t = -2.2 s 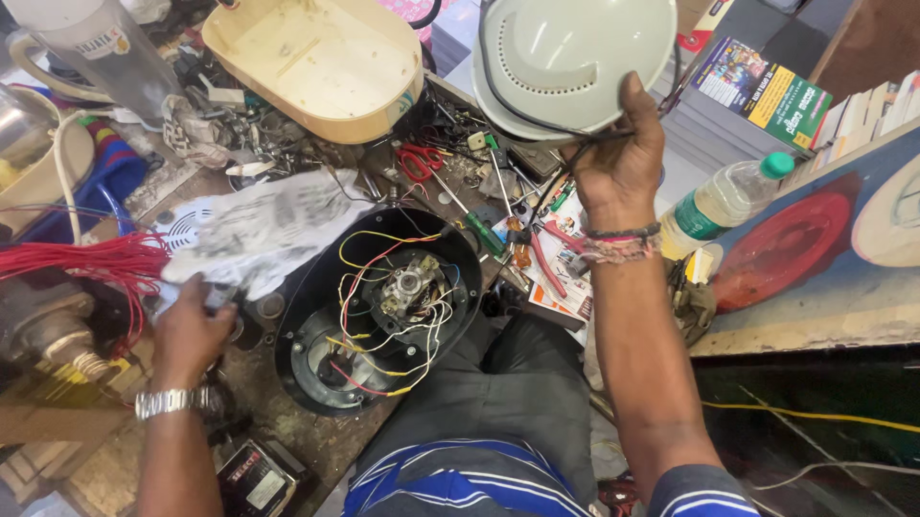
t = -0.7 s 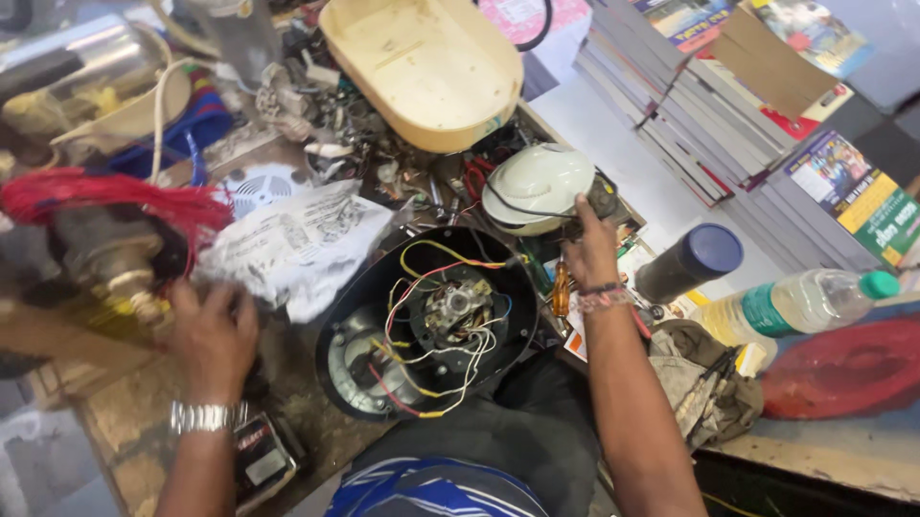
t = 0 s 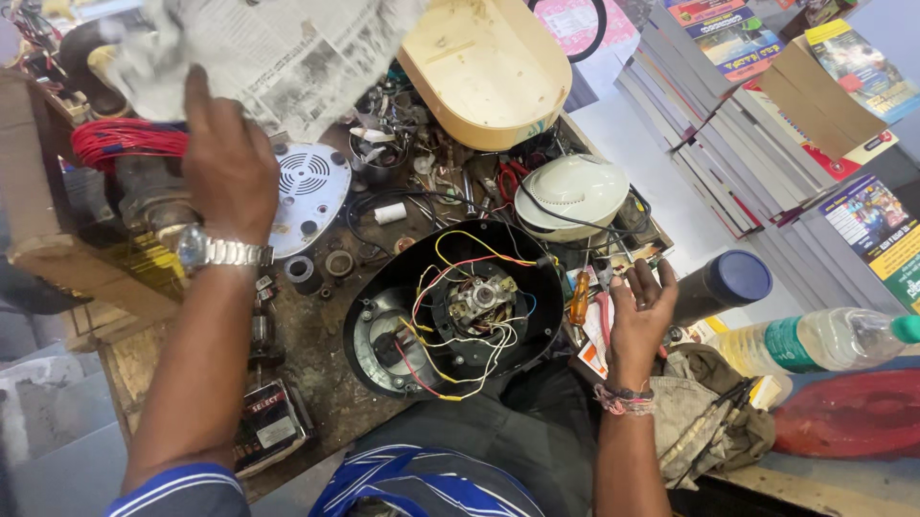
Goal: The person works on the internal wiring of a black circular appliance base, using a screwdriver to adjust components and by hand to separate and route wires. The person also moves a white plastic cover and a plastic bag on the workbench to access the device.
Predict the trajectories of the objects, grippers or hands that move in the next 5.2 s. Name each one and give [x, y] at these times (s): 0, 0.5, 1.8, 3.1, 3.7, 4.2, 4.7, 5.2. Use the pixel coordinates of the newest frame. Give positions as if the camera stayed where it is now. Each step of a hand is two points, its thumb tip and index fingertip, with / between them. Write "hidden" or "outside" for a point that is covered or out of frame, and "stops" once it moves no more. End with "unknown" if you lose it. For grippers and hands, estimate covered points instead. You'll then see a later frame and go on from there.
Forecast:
crumpled printed white bag: [266, 55] [302, 105] hidden hidden hidden hidden hidden hidden
cream plastic tub: [482, 65] [482, 65] [278, 93] [288, 104] stops
black appliance base with motor and wires: [453, 312] [453, 312] [453, 312] [439, 316] [433, 320] [439, 313] [439, 309] [456, 317]
left hand: [246, 118]/[234, 122] [478, 174]/[453, 84] [318, 170]/[282, 159] [409, 400]/[407, 367] [410, 404]/[403, 370] [424, 402]/[410, 349] [422, 399]/[412, 355] [425, 393]/[412, 356]
right hand: [616, 283]/[660, 261] [600, 310]/[641, 285] [583, 360]/[609, 331] [641, 346]/[641, 319] [603, 418]/[617, 387] [604, 411]/[620, 382] [602, 410]/[617, 381] [615, 415]/[629, 389]

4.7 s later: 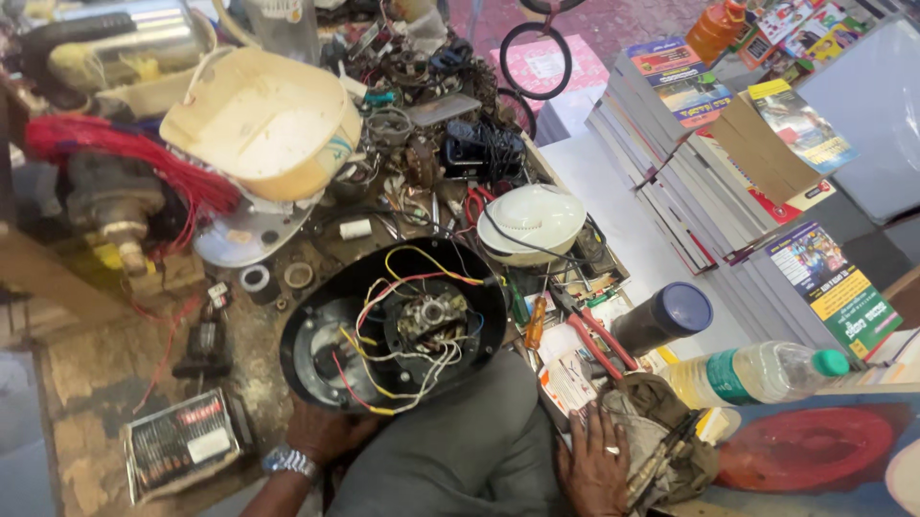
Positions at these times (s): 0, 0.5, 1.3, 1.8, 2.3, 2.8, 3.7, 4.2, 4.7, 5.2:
black electrical tape roll: [298, 274] [298, 274] [298, 274] [311, 258] [357, 250] [443, 234] [421, 248] [395, 255] hidden hidden
left hand: [379, 421]/[373, 375] [381, 414]/[371, 376] [360, 363]/[351, 325] [325, 264]/[319, 264] [422, 281]/[423, 259] [437, 255]/[443, 227] [445, 281]/[427, 258] [427, 278]/[417, 258] [411, 239]/[405, 233] [433, 321]/[435, 311]
right hand: [561, 440]/[577, 411] [574, 446]/[589, 419] [583, 459]/[604, 425] [502, 424]/[506, 401] [454, 292]/[434, 243] [475, 257]/[485, 224] [467, 279]/[477, 273] [501, 267]/[512, 265] [485, 280]/[485, 268] [446, 322]/[457, 283]

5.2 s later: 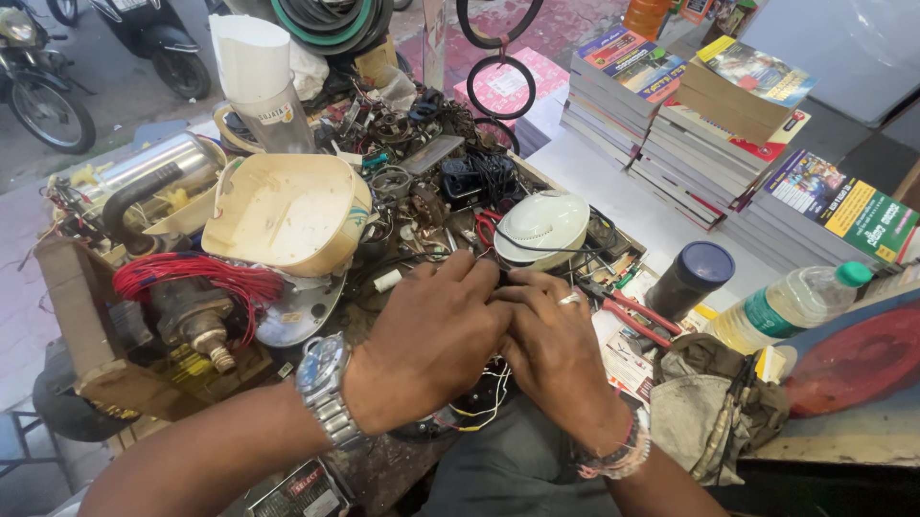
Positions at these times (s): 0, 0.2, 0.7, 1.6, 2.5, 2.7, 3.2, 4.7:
black electrical tape roll: hidden hidden hidden hidden hidden [576, 352] [709, 261] [710, 266]
left hand: [487, 338]/[486, 329] [484, 339]/[481, 327] [450, 275]/[444, 266] [480, 308]/[483, 297] [490, 330]/[469, 276] [489, 331]/[467, 257] [496, 363]/[486, 346] [500, 349]/[493, 309]
right hand: [497, 337]/[496, 300] [503, 348]/[506, 308] [466, 328]/[474, 265] [485, 317]/[484, 281] [490, 382]/[546, 314] [525, 378]/[563, 332] [700, 283]/[718, 230] [522, 326]/[517, 287]

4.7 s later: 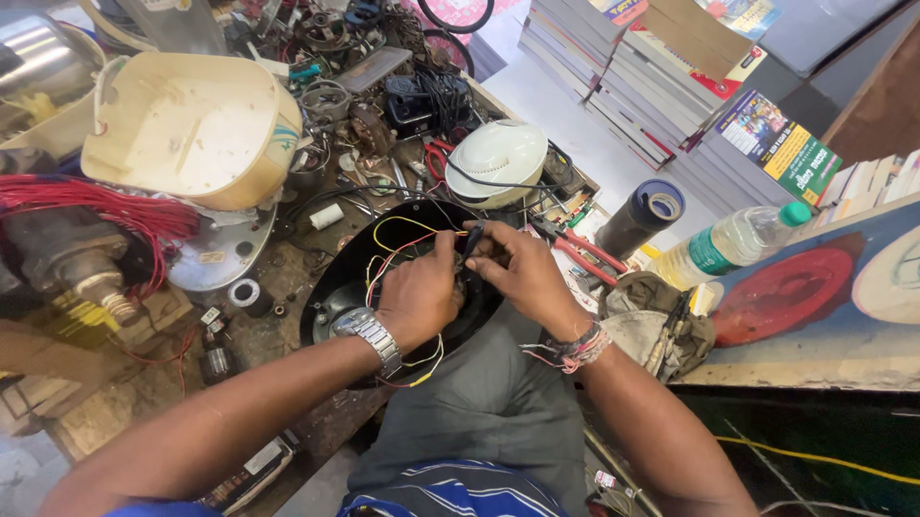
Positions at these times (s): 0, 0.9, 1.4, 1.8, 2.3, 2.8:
right hand: [474, 265]/[469, 225] [460, 258]/[443, 227] [460, 255]/[457, 211] [466, 271]/[466, 261] [468, 274]/[468, 267] [474, 275]/[464, 250]

